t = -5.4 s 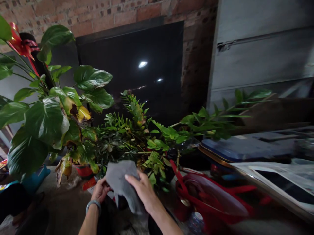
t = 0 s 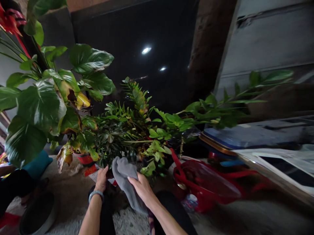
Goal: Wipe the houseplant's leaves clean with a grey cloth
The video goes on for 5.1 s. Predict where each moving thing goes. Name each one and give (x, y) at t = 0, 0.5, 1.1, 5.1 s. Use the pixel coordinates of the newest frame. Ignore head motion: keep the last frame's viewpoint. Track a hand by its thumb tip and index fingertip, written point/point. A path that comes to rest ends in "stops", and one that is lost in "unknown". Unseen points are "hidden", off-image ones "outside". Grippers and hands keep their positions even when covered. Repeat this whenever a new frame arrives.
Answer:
grey cloth: (127, 181) (122, 180) (135, 186) (132, 177)
left hand: (109, 165)/(111, 171) (114, 171)/(114, 171) (107, 168)/(107, 168) (108, 163)/(108, 162)
right hand: (130, 174)/(128, 172) (128, 177)/(125, 173) (139, 180)/(135, 176) (133, 167)/(133, 166)

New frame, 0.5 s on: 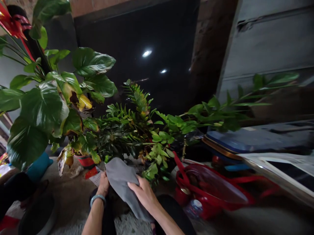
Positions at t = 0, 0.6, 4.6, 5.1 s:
grey cloth: (124, 184) (138, 191) (134, 181) (129, 189)
left hand: (116, 174)/(115, 174) (109, 171)/(108, 171) (109, 166)/(109, 165) (111, 167)/(110, 166)
right hand: (130, 181)/(127, 177) (141, 185)/(138, 181) (135, 171)/(135, 170) (130, 180)/(128, 177)

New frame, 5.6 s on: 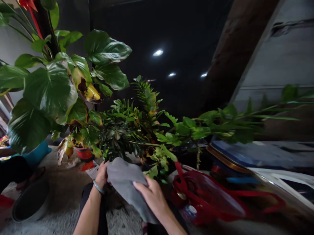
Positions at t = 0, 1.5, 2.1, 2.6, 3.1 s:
grey cloth: (129, 185) (130, 179) (141, 158) (125, 201) (123, 210)
right hand: (135, 178)/(132, 174) (138, 173)/(136, 169) (142, 161)/(142, 154) (133, 203)/(130, 191) (131, 228)/(125, 202)

